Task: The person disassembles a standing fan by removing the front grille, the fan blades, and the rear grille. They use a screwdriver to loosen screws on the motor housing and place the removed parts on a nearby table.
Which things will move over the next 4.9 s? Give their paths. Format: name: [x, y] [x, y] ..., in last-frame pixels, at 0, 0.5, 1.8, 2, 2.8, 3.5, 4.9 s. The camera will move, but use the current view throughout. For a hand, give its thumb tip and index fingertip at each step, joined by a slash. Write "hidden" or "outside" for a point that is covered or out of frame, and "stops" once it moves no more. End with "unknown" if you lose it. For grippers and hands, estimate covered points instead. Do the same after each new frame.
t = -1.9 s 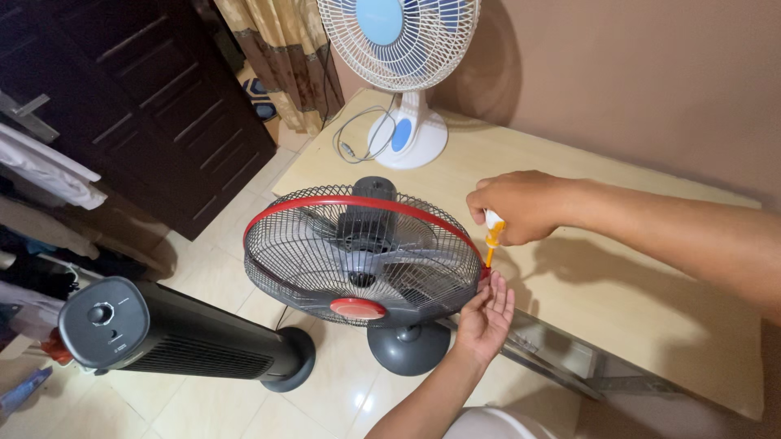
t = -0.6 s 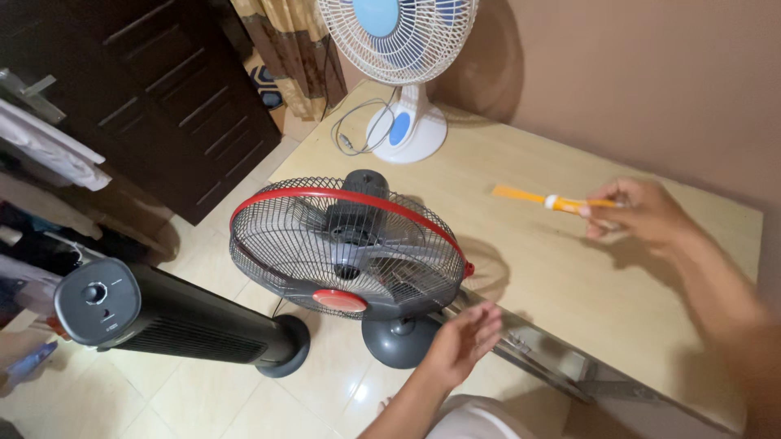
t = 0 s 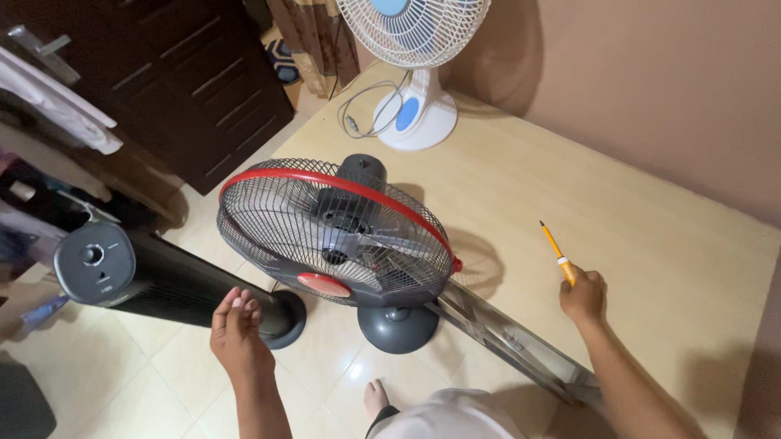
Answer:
yellow and white screwdriver: [563, 260] [552, 260] [545, 270] stops
red-rimmed front fan grille: [330, 251] [330, 251] [328, 261] [326, 260] [288, 263] [296, 260] [316, 266]
dark grey standing fan with rear grille: [348, 213] [348, 213] [345, 220] [343, 220] [313, 221] [317, 221] [326, 223]
left hand: [238, 300]/[238, 291] [224, 279]/[217, 270] [217, 213]/[239, 217] [213, 213]/[236, 219] [275, 215]/[239, 179] [292, 221]/[242, 180] [415, 292]/[427, 231]
right hand: [564, 280]/[568, 264] [545, 277]/[566, 262] [496, 274]/[482, 266] [497, 278]/[483, 271] [425, 288]/[416, 255] [433, 290]/[429, 259] [408, 296]/[395, 266]

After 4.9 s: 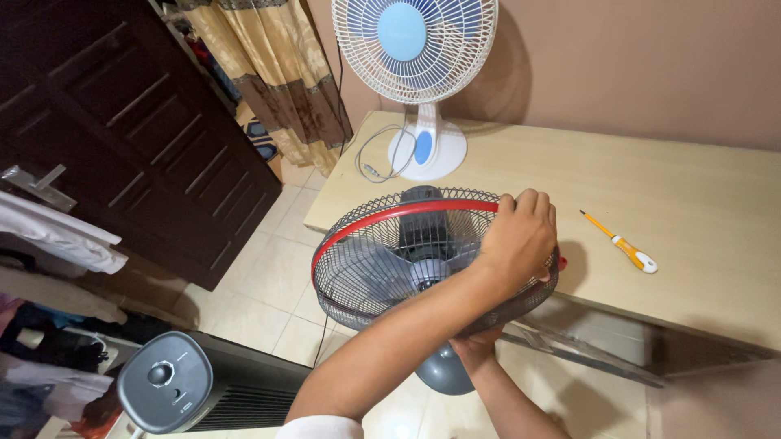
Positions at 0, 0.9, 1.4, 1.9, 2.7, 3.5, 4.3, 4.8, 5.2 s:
red-rimmed front fan grille: [434, 283] [431, 293] [430, 307] [482, 370] [751, 353] [711, 201] stops
left hand: [539, 276]/[537, 214] [560, 260]/[557, 235] [560, 292]/[552, 239] [657, 357]/[644, 332] [702, 414]/[727, 413] [594, 329]/[580, 294] [558, 347]/[531, 322] [426, 307]/[424, 304] [400, 277]/[421, 280]
right hand: [503, 297]/[477, 275] [434, 309]/[423, 307] [508, 330]/[480, 314] [500, 331]/[479, 319] outside [728, 276]/[763, 272] [710, 282]/[696, 289] [492, 298]/[476, 308] [440, 277]/[440, 281]

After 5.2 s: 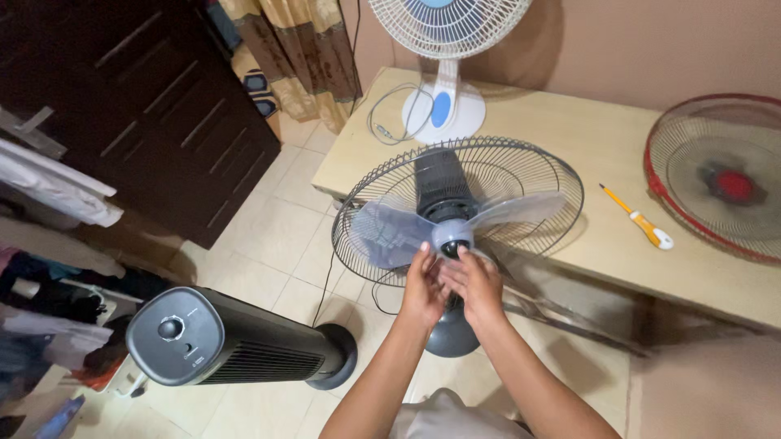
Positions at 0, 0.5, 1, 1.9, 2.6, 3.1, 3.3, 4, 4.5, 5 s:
left hand: [421, 250]/[439, 253] [439, 237]/[437, 237] [442, 238]/[434, 236] [446, 234]/[432, 234] [447, 233]/[431, 232] [449, 231]/[439, 237] [445, 230]/[441, 233] [443, 238]/[447, 239] [446, 234]/[445, 238] [455, 229]/[445, 238]
right hand: [463, 252]/[459, 255] [455, 248]/[459, 254] [452, 247]/[458, 254] [460, 243]/[461, 248] [444, 250]/[456, 263] [449, 250]/[463, 258] [449, 251]/[457, 258] stops

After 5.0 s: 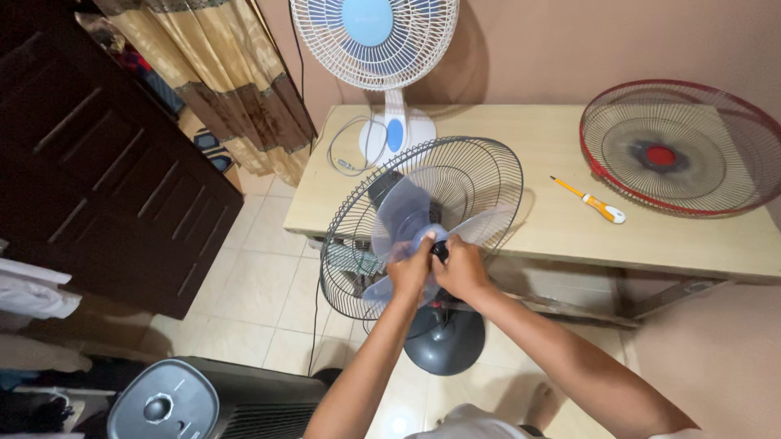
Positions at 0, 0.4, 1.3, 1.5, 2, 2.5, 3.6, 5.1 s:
left hand: [429, 234]/[422, 245] [427, 234]/[422, 242] [426, 244]/[428, 244] [423, 249]/[426, 246] [424, 253]/[428, 255] [422, 255]/[427, 255] [408, 258]/[421, 255] [408, 259]/[420, 257]
right hand: [433, 257]/[448, 252] [432, 254]/[448, 255] [442, 249]/[447, 261] [443, 250]/[439, 266] [456, 247]/[445, 272] [465, 257]/[445, 288] [430, 277]/[445, 254] [428, 276]/[445, 254]

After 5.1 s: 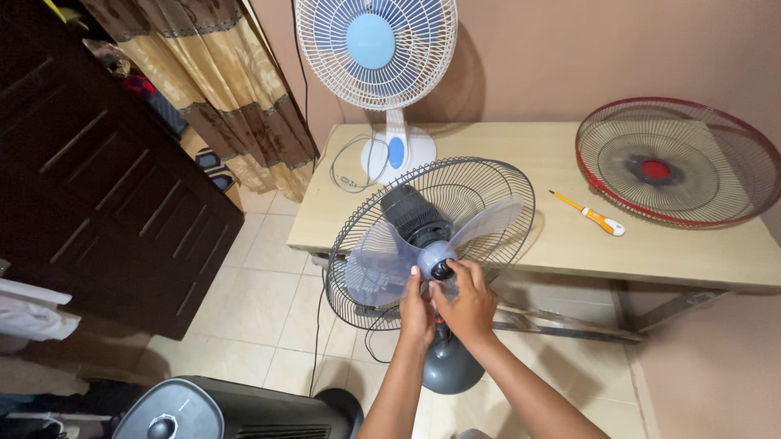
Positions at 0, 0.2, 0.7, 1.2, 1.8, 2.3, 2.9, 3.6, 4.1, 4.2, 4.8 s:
right hand: [436, 286]/[452, 263] [441, 275]/[454, 274] [441, 273]/[454, 274] [441, 271]/[454, 273] [446, 267]/[456, 273] [457, 262]/[448, 283] [447, 264]/[448, 274] [440, 269]/[454, 271] stops

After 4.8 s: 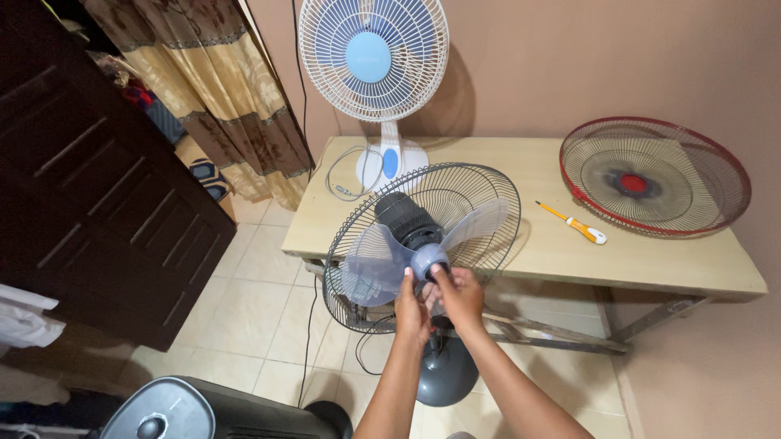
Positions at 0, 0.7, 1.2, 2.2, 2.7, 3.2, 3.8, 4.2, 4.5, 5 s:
black blade cap nut: [437, 272] [437, 271] [437, 274] [435, 274] [436, 270] [432, 285] [578, 261] [638, 199] [624, 194] [624, 190]
translucent three-blade fan propeller: [428, 261] [430, 260] [428, 261] [427, 262] [427, 260] [426, 263] [419, 266] [402, 278] [377, 291] [381, 293]
left hand: [406, 271]/[421, 271] [407, 270]/[423, 273] [407, 272]/[421, 273] [404, 274]/[420, 275] [404, 269]/[421, 268] [402, 273]/[417, 282] [398, 276]/[409, 274] [406, 287]/[396, 281] [382, 303]/[367, 293] [385, 305]/[372, 294]
right hand: [434, 270]/[444, 272] [459, 266]/[429, 287] [441, 264]/[440, 276] [450, 264]/[431, 279] [431, 266]/[441, 267] [447, 276]/[429, 283] [591, 264]/[585, 258] [647, 196]/[639, 197] [631, 189]/[634, 193] [637, 190]/[637, 192]

